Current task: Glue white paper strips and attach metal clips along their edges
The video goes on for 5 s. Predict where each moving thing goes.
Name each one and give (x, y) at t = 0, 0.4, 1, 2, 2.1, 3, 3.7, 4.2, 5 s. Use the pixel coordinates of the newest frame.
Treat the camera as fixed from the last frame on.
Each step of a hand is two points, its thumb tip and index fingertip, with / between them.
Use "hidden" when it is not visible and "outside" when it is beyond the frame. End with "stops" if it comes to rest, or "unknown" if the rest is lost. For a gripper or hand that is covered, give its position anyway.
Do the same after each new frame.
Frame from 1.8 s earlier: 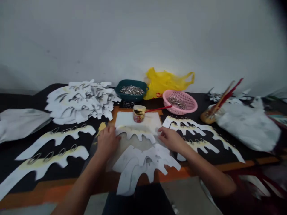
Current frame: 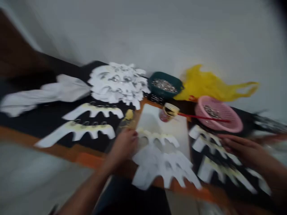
oval metal ring clip: hidden (231, 160) (149, 129) (141, 129) stops

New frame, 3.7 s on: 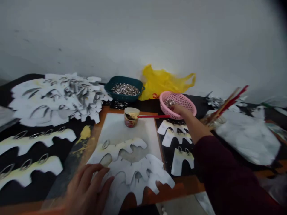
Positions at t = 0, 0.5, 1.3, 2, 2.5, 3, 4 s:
oval metal ring clip: hidden hidden (125, 148) (116, 145) (117, 145) (116, 146) hidden
left hand: (109, 176)/(110, 170) (109, 179)/(111, 174) (120, 175)/(122, 170) (121, 174)/(122, 166) (121, 174)/(122, 166) (124, 170)/(120, 157) (124, 171)/(119, 154)
right hand: (170, 112)/(169, 111) (182, 102)/(180, 102) (127, 151)/(121, 149) (115, 144)/(115, 143) (115, 143)/(115, 143) stops

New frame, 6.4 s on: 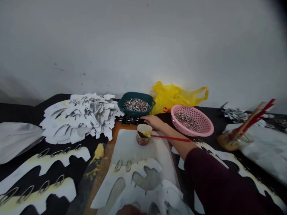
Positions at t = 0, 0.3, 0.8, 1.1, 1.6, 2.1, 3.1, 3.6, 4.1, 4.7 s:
oval metal ring clip: hidden hidden hidden hidden (155, 160) (139, 161) stops
right hand: (145, 121)/(141, 118) (147, 124)/(145, 123) (156, 126)/(158, 124) (157, 146)/(156, 143) (155, 159)/(153, 160) (138, 160)/(135, 162) (138, 160)/(137, 163) (139, 160)/(138, 163) (148, 153)/(145, 154) (153, 153)/(151, 153)

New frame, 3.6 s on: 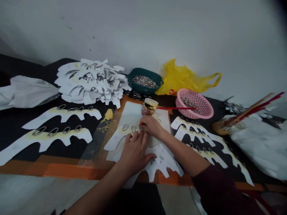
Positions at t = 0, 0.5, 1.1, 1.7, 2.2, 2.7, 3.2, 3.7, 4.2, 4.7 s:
oval metal ring clip: (125, 127) (125, 127) (125, 127) (125, 127) (125, 127) (125, 127) (125, 127) (125, 127) (124, 128) (120, 123)
oval metal ring clip: hidden hidden (154, 123) (148, 127) (148, 126) (147, 126) (147, 126) (147, 127) (147, 127) hidden
left hand: (155, 153)/(147, 133) (153, 156)/(147, 142) (162, 154)/(156, 138) (163, 155)/(156, 139) (162, 153)/(154, 136) (163, 153)/(153, 132) (162, 154)/(153, 133) (118, 140)/(112, 135) (116, 136)/(116, 131) (109, 134)/(112, 130)
right hand: (141, 126)/(141, 128) (150, 122)/(147, 123) (154, 122)/(152, 123) (148, 126)/(147, 126) (148, 125)/(146, 126) (147, 125)/(146, 126) (148, 125)/(147, 128) (155, 129)/(154, 126) (155, 129)/(155, 127) (155, 125)/(155, 124)

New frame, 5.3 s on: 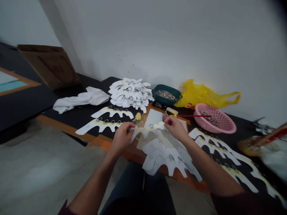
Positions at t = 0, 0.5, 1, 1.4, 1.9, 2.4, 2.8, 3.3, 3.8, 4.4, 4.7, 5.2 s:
white scalloped paper strip with glue: (146, 131) (127, 133) (116, 141) (114, 141) (114, 141) (115, 141) (114, 140) (109, 139) (109, 140) stops
white scalloped paper strip with four rings: (103, 125) (103, 125) (103, 125) (103, 126) (99, 121) stops
oval metal ring clip: hidden hidden (153, 130) (153, 130) (153, 130) (154, 129) (153, 130) (141, 122) (110, 130) (111, 135) stops
oval metal ring clip: (151, 126) (134, 128) (124, 136) (120, 136) stops
left hand: (132, 130)/(134, 128) (109, 130)/(114, 129) (99, 139)/(103, 138) (92, 127)/(92, 122) (88, 119)/(86, 116) (100, 143)/(94, 141) (98, 141)/(95, 137) (91, 138)/(90, 134) (88, 139)/(89, 136) (101, 144)/(104, 141) (109, 152)/(111, 146) (113, 151)/(111, 141)
right hand: (165, 124)/(166, 124) (150, 127)/(152, 127) (140, 139)/(139, 139) (131, 132)/(131, 132) (121, 130)/(119, 126) (154, 130)/(155, 128) (153, 131)/(154, 129) (142, 121)/(143, 121) (111, 127)/(109, 130) (110, 133)/(110, 134) stops

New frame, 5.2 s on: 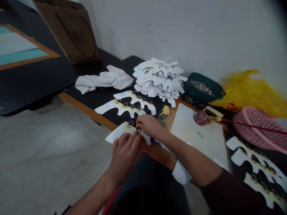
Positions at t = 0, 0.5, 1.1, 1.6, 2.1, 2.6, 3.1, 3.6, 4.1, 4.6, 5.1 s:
oval metal ring clip: (200, 135) (200, 135) (200, 135) (198, 133) (199, 132) (162, 132) (155, 132) stops
left hand: (142, 148)/(140, 136) (144, 148)/(141, 135) (150, 156)/(150, 147) (158, 159)/(159, 152) (158, 157)/(158, 150) (160, 158)/(159, 145) (161, 157)/(159, 144) (163, 157)/(160, 145) (163, 154)/(160, 139) (164, 153)/(159, 138) (167, 161)/(162, 145)
right hand: (137, 124)/(137, 126) (140, 125)/(137, 127) (148, 120)/(144, 119) (201, 136)/(198, 133) (201, 137)/(200, 134) (163, 131)/(163, 131) (155, 130)/(154, 130) stops

